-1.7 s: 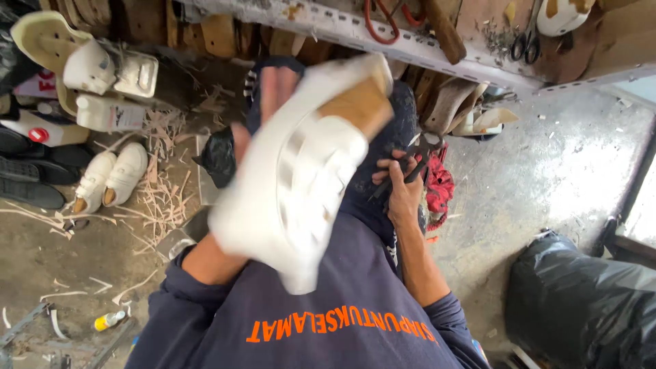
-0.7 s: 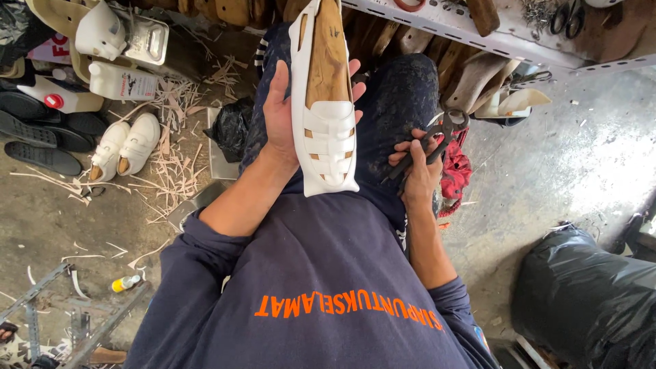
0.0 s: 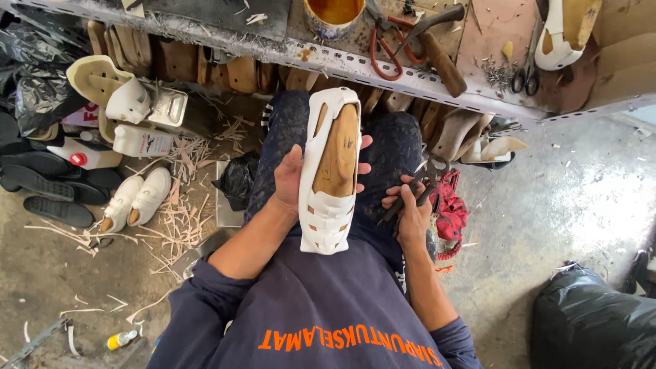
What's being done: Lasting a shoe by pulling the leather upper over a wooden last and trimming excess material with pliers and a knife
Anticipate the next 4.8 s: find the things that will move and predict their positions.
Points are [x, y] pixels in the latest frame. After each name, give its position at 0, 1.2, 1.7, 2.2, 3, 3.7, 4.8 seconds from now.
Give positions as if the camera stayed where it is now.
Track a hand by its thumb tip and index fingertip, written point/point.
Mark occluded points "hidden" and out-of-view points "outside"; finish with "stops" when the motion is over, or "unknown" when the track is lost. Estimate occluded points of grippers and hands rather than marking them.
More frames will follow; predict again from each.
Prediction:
white leather shoe upper on wooden last: [330, 169] [352, 168] [344, 176] [344, 201] [343, 189] [328, 198] [354, 207]
dark metal lasting pincers: [418, 189] [367, 231] stops
left hand: [294, 141]/[358, 134] [341, 190]/[342, 166] [344, 198]/[335, 148] [345, 227]/[339, 182] [341, 146]/[324, 173] [310, 163]/[310, 185] [332, 151]/[339, 140]
right hand: [406, 186]/[404, 177] [375, 140]/[338, 136] [373, 163]/[358, 150] [367, 174]/[360, 193] [357, 131]/[361, 172] [331, 145]/[346, 182] [351, 249]/[353, 224]

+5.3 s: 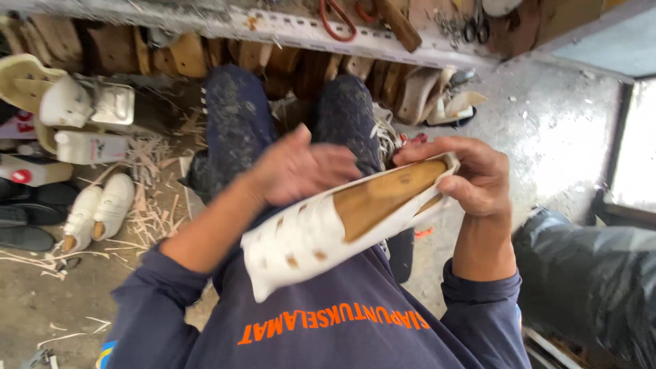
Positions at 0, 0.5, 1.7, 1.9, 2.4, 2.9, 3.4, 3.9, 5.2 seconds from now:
white leather shoe upper on wooden last: [346, 218] [284, 148] [282, 119] [284, 121] [290, 128] [309, 124] [322, 138] [323, 138] [333, 114]
dark metal lasting pincers: hidden [353, 203] [384, 180] [386, 178] [384, 172] [380, 165] [370, 98] [377, 98] [368, 183]
left hand: [301, 127]/[350, 152] [229, 126]/[299, 116] [231, 101]/[292, 86] [234, 102]/[293, 87] [240, 106]/[302, 93] [318, 147]/[286, 91] [322, 128]/[301, 97] [309, 116]/[307, 101] [341, 143]/[323, 74]
right hand: [438, 184]/[432, 133] [372, 158]/[375, 142] [373, 191]/[369, 178] [375, 182]/[370, 171] [376, 173]/[368, 166] [370, 173]/[366, 164] [334, 125]/[355, 109] [351, 119]/[356, 112] [363, 204]/[352, 181]

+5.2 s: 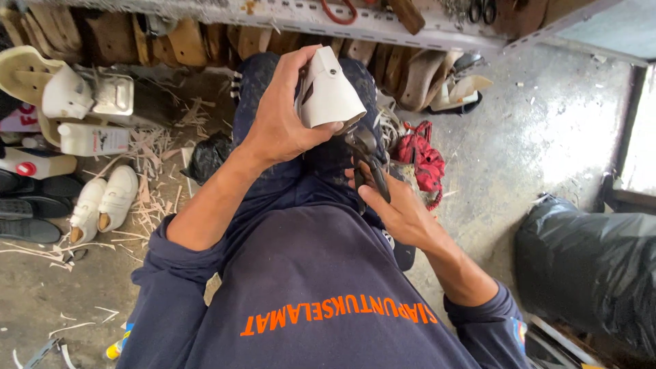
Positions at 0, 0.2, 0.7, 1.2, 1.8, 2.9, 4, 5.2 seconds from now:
white leather shoe upper on wooden last: [330, 92] [339, 111] [313, 81] [279, 70] [300, 125] [309, 113] [284, 83] [293, 133]
dark metal lasting pincers: [367, 164] [377, 180] [347, 132] [402, 159] [375, 161] [377, 81] [363, 74] [310, 209]
left hand: [339, 123]/[320, 51] [346, 143]/[333, 72] [328, 110]/[302, 40] [190, 39]/outside [256, 98]/[320, 86] [283, 144]/[280, 139] [280, 79]/[255, 38] [267, 177]/[265, 152]
right hand: [363, 187]/[352, 164] [377, 201]/[367, 174] [339, 144]/[338, 134] [405, 161]/[388, 156] [372, 152]/[359, 155] [343, 114]/[354, 99] [341, 114]/[348, 89] [306, 225]/[305, 220]

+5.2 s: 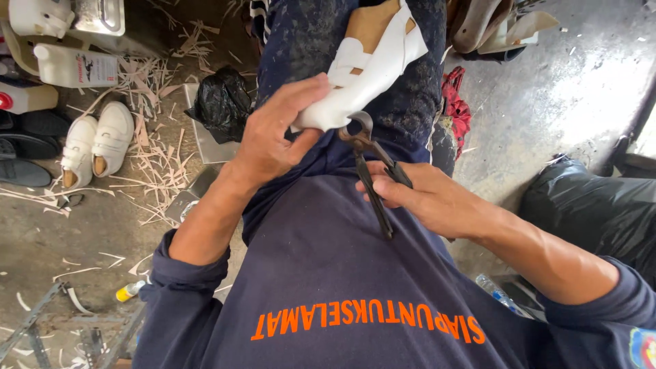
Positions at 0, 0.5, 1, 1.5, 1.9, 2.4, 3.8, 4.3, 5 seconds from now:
white leather shoe upper on wooden last: [364, 67] [369, 81] [355, 46] [352, 19] [350, 20] outside [337, 10] [342, 19] [355, 22]
dark metal lasting pincers: [372, 164] [382, 189] [367, 135] [360, 105] [357, 98] [350, 92] [357, 108] [353, 107] [359, 84]
left hand: [324, 123]/[327, 91] [335, 142]/[345, 120] [321, 100]/[322, 70] [315, 78]/[305, 40] [312, 71]/[307, 39] [298, 42]/[292, 12] [294, 67]/[296, 30] [310, 68]/[310, 37] [308, 51]/[306, 22]
right hand: [373, 183]/[360, 176] [382, 200]/[371, 199] [369, 159]/[370, 176] [363, 125]/[366, 144] [357, 127]/[364, 156] [350, 111]/[353, 120] [353, 121]/[369, 136] [353, 119]/[363, 122] [367, 103]/[357, 83]

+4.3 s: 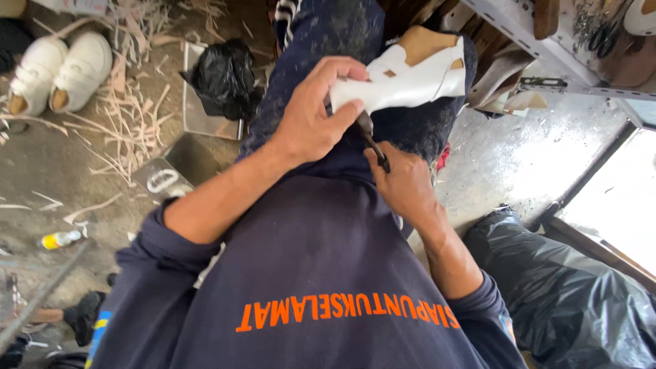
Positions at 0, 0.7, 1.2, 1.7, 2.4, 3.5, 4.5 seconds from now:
white leather shoe upper on wooden last: [400, 74] [412, 85] [399, 94] [401, 94] [406, 87] stops
dark metal lasting pincers: [372, 141] [383, 123] [370, 154] [384, 133] [389, 122] [386, 121] [373, 128]
left hand: [353, 104]/[363, 78] [362, 96]/[367, 66] [356, 99]/[358, 70] [358, 110]/[357, 67] [360, 101]/[360, 58] [364, 97]/[360, 69] [364, 100]/[357, 76]
right hand: [369, 153]/[376, 157] [391, 149]/[384, 122] [378, 178]/[377, 171] [390, 159]/[386, 137] [399, 138]/[401, 135] [394, 139]/[394, 140] [377, 149]/[379, 145]

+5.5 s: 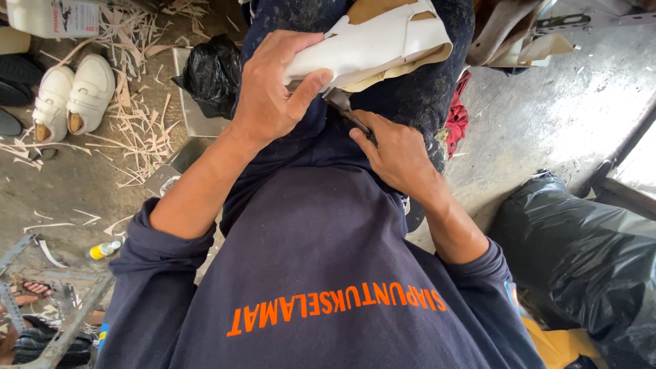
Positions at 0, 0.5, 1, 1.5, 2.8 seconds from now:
white leather shoe upper on wooden last: [369, 45] [371, 43] [361, 83] [361, 73] [341, 69]
dark metal lasting pincers: [352, 116] [352, 111] [390, 180] stops
wooden-handled hammer: hidden hidden hidden [476, 35] [371, 89]
left hand: [328, 71]/[319, 36] [336, 78]/[323, 38] [332, 66]/[322, 56] [316, 80]/[324, 52] [312, 78]/[312, 46]
right hand: [353, 132]/[353, 112] [351, 123]/[355, 134] outside [459, 36]/[452, 29] [341, 84]/[378, 85]

